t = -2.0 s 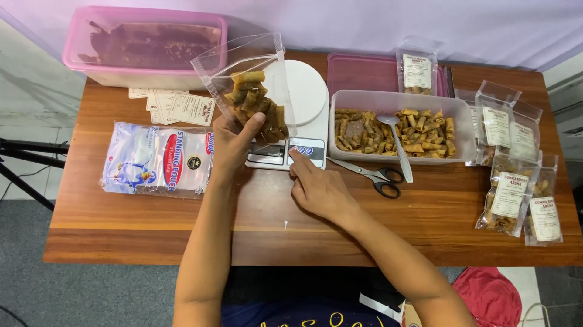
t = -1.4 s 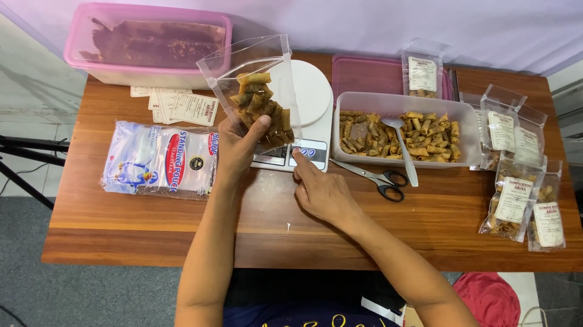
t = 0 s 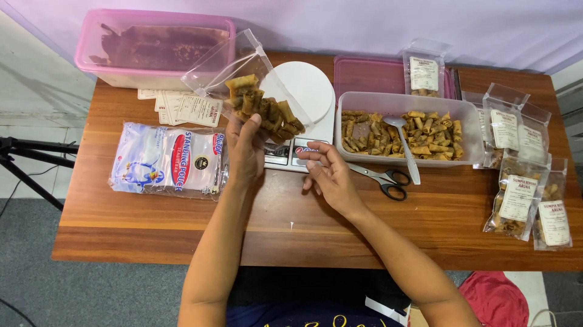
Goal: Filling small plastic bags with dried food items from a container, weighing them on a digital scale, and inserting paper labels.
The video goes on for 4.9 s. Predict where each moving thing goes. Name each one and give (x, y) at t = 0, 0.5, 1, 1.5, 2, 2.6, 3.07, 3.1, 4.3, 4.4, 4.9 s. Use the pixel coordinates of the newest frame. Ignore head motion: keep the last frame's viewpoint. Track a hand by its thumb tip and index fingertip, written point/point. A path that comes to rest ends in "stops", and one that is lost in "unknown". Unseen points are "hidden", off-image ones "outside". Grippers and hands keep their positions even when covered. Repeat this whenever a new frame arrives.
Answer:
clear zip pouch of fried snack rolls: (255, 94) (252, 88) (258, 88) (296, 73) (301, 67) (299, 59) (289, 58) (286, 59) (279, 81) (280, 81) (286, 88)
left hand: (254, 116)/(252, 103) (257, 107)/(253, 94) (264, 108)/(253, 90) (296, 90)/(285, 69) (301, 79)/(293, 58) (299, 76)/(289, 48) (278, 73)/(275, 55) (277, 74)/(273, 58) (262, 83)/(259, 83) (253, 82)/(257, 85) (247, 97)/(240, 89)
right hand: (311, 162)/(309, 143) (311, 161)/(307, 145) (318, 155)/(314, 137) (325, 95)/(322, 66) (322, 86)/(322, 62) (323, 84)/(324, 59) (321, 82)/(328, 49) (320, 85)/(328, 51) (301, 124)/(303, 116) (303, 124)/(305, 117) (310, 121)/(310, 119)

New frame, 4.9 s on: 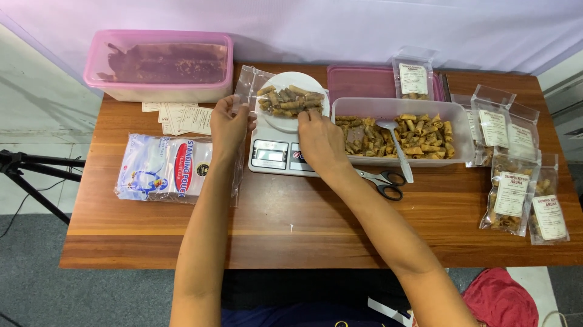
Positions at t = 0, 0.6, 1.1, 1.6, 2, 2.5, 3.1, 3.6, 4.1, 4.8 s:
printed paper label: (197, 121) (197, 121) (197, 121) (197, 121) (197, 121) (197, 121) (197, 121) (204, 117) (178, 113) (298, 142)
left hand: (245, 106)/(238, 99) (248, 106)/(226, 96) (269, 116)/(258, 87) (261, 131)/(265, 107) (257, 130)/(262, 107) (265, 124)/(261, 125) (185, 112)/(182, 103) (191, 112)/(181, 108) (170, 110)/(170, 105) (285, 151)/(281, 146)
right hand: (306, 126)/(306, 125) (304, 124)/(308, 120) (314, 127)/(314, 129) (305, 141)/(305, 140) (301, 144)/(302, 142) (281, 157)/(284, 154) (209, 142)/(213, 126) (196, 141)/(206, 122) (198, 138)/(201, 112) (310, 136)/(313, 130)

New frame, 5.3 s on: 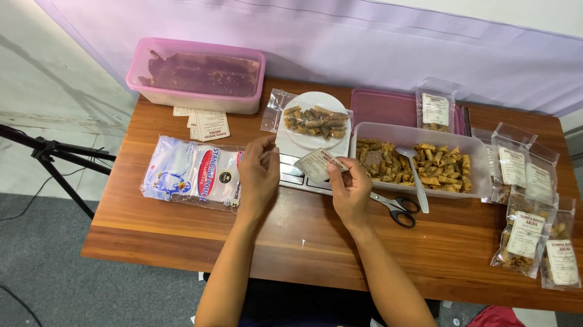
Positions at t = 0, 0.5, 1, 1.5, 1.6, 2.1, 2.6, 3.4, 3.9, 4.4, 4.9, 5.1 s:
clear zip pouch of fried snack rolls: (308, 119) (307, 118) (316, 110) (323, 133) (323, 143) (329, 168) (333, 170) (337, 160) (334, 159) (336, 133) (352, 119) (344, 129)
printed paper label: (320, 165) (320, 165) (325, 163) (365, 164) (372, 165) (383, 132) (365, 137) (364, 136) (355, 142) (353, 125) (394, 114) (381, 123)
left hand: (274, 152)/(274, 140) (269, 121)/(260, 117) (283, 104)/(280, 107) (307, 116)/(306, 115) (310, 126)/(309, 125) (324, 154)/(325, 149) (332, 156)/(333, 151) (343, 145)/(346, 142) (347, 141)/(350, 135) (355, 118)/(357, 113) (307, 118)/(311, 104) (315, 131)/(316, 116)
right hand: (333, 166)/(333, 163) (331, 163)/(330, 163) (336, 160)/(336, 160) (382, 168)/(384, 164) (390, 170)/(394, 165) (406, 139)/(410, 131) (379, 139)/(372, 132) (365, 133)/(360, 132) (362, 134)/(358, 140) (356, 129)/(351, 124) (403, 115)/(406, 108) (387, 128)/(389, 123)

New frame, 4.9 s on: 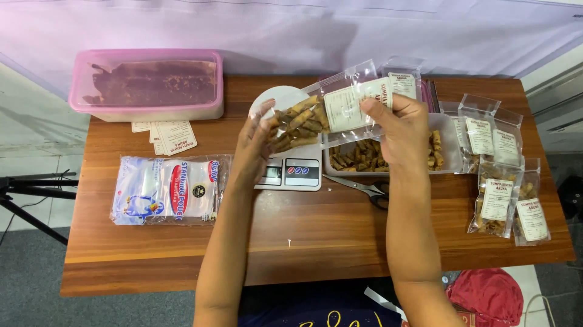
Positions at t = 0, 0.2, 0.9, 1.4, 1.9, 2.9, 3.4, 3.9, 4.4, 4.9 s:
clear zip pouch of fried snack rolls: (319, 111) (313, 120) (301, 134) (308, 137) stops
printed paper label: (358, 104) (347, 114) (342, 130) (337, 136) (336, 134) (325, 134) (323, 133) (316, 135) (307, 139) (303, 138)
left hand: (269, 122)/(273, 103) (281, 132)/(281, 115) (278, 141)/(274, 123) (286, 142)/(281, 123) (287, 142)/(281, 123) (283, 142)/(278, 123) (287, 142)/(281, 124) stops
right hand: (368, 103)/(370, 95) (353, 118)/(355, 112) (369, 134)/(366, 126) (355, 136)/(347, 128) (351, 143)/(345, 128) (345, 140)/(348, 125) (345, 138)/(346, 126) (348, 137)/(347, 123) (346, 143)/(338, 128) (339, 147)/(335, 125)

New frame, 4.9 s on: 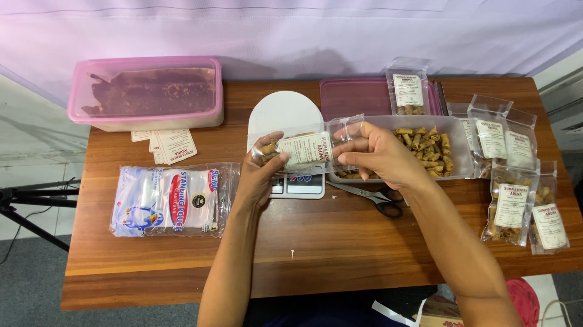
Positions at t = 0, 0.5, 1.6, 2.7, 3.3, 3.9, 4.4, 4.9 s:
clear zip pouch of fried snack rolls: (308, 147) (309, 146) (307, 145) (319, 168) (317, 183) (318, 192) stops
printed paper label: (304, 150) (311, 148) (304, 150) (317, 175) (318, 190) (318, 198) stops
left hand: (291, 157)/(282, 133) (291, 157)/(284, 134) (292, 158)/(282, 133) (298, 171)/(300, 139) (318, 165)/(314, 150) (323, 169)/(320, 162) (322, 169)/(323, 169) (315, 164)/(315, 158)
right hand: (342, 159)/(338, 136) (345, 152)/(343, 129) (342, 155)/(343, 127) (322, 141)/(313, 144) (326, 157)/(326, 149) (327, 166)/(326, 162) (326, 172)/(326, 169) (329, 166)/(329, 161)

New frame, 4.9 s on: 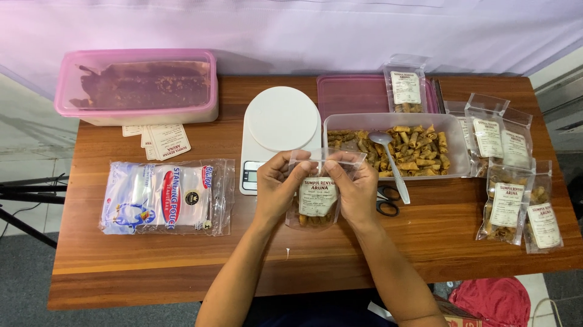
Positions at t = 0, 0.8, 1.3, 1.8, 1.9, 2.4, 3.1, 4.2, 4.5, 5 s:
clear zip pouch of fried snack rolls: (318, 189) (318, 190) (311, 189) (313, 190) (312, 190) (316, 192) (316, 191) (413, 53) (398, 65) (381, 81)
printed paper label: (317, 196) (317, 198) (310, 197) (313, 197) (312, 197) (316, 198) (316, 196) (412, 56) (396, 70) (381, 83)
left hand: (312, 162)/(312, 155) (310, 161)/(311, 158) (308, 159)/(308, 162) (317, 168)/(313, 161) (315, 166)/(311, 162) (316, 167)/(314, 159) (307, 158)/(304, 164) (373, 76)/(387, 49) (372, 89)/(377, 66) (373, 98)/(368, 91)
right hand: (326, 164)/(327, 159) (325, 164)/(326, 160) (328, 163)/(326, 157) (328, 163)/(326, 161) (324, 164)/(322, 159) (338, 158)/(330, 156) (331, 164)/(329, 156) (415, 81)/(426, 71) (396, 92)/(403, 82) (388, 102)/(393, 90)

